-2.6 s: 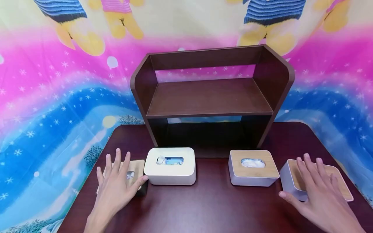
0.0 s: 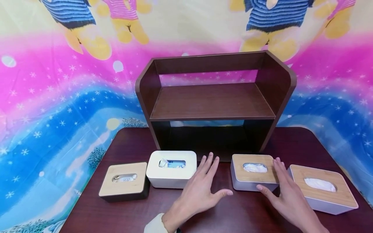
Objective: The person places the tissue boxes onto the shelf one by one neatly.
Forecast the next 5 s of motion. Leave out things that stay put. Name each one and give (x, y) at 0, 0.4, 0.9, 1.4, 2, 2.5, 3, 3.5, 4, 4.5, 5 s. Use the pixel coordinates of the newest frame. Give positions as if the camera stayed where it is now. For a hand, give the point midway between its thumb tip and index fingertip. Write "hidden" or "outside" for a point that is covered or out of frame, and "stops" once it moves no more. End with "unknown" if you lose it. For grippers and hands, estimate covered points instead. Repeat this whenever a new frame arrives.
small white tissue box with bamboo lid: (255, 172) (255, 172) (255, 172) (255, 172) (254, 173) (247, 168) (238, 158) (235, 151) (234, 147) stops
left hand: (227, 174) (232, 172) (236, 176) (238, 176) (240, 177) (231, 170) (223, 161) (221, 154) (221, 149) (221, 146) (221, 146)
right hand: (268, 172) (273, 173) (278, 177) (279, 177) (277, 179) (270, 174) (260, 163) (255, 154) (254, 149) stops

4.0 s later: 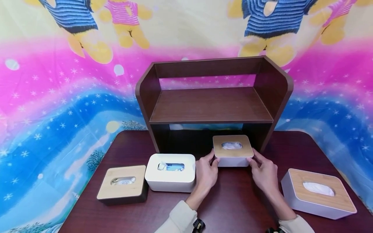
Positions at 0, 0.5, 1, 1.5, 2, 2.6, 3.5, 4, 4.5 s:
left hand: (220, 153) (220, 149) (220, 149) (221, 149) (218, 147) (199, 151) (161, 154) (155, 160) (154, 171)
right hand: (253, 153) (253, 150) (252, 150) (252, 150) (253, 148) (243, 153) (218, 163) (198, 168) (194, 174)

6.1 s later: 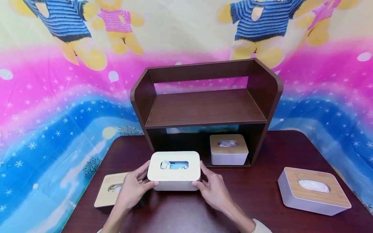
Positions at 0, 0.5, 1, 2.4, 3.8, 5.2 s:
all-white tissue box: (174, 170) (182, 161) (185, 153) stops
left hand: (156, 170) (165, 164) (167, 156) (167, 153) (165, 157) (124, 173)
right hand: (198, 171) (206, 163) (208, 155) (204, 152) (195, 155) (155, 180)

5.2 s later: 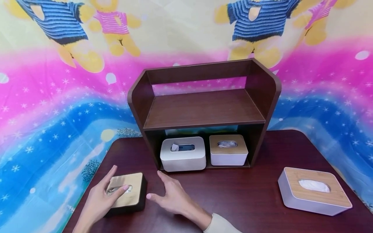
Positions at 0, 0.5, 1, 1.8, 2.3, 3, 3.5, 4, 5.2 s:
black tissue box with light wooden lid: (124, 192) (124, 192) (121, 193) (124, 194) (133, 191) (149, 186) (161, 183) (171, 179) (174, 156)
left hand: (123, 176) (106, 181) (102, 187) (109, 195) (115, 197) (127, 196) (139, 195) (147, 191) (148, 165)
right hand: (154, 182) (142, 191) (138, 193) (143, 195) (154, 192) (170, 187) (184, 187) (193, 184) (200, 161)

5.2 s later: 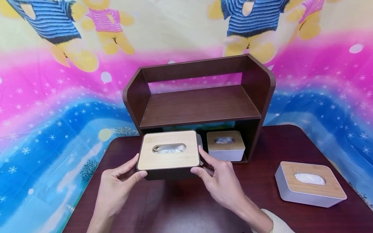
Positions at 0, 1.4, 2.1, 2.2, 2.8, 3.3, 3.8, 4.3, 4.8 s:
black tissue box with light wooden lid: (170, 154) (162, 113) (166, 104) stops
left hand: (144, 164) (134, 118) (142, 105) (143, 105) (147, 105) (146, 104) (146, 106) (148, 118) (160, 134)
right hand: (196, 158) (191, 115) (191, 99) (192, 99) (192, 100) (191, 100) (193, 103) (195, 117) (197, 135)

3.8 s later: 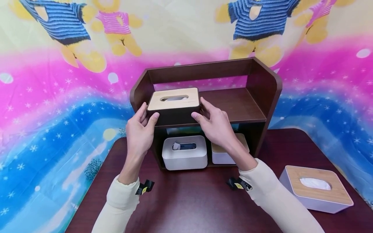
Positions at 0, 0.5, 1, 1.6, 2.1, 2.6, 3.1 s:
left hand: (153, 107) (155, 119) (166, 134) (186, 150) (204, 157) (226, 164) (240, 168)
right hand: (198, 104) (201, 119) (203, 137) (210, 152) (231, 160) (256, 163) (276, 165)

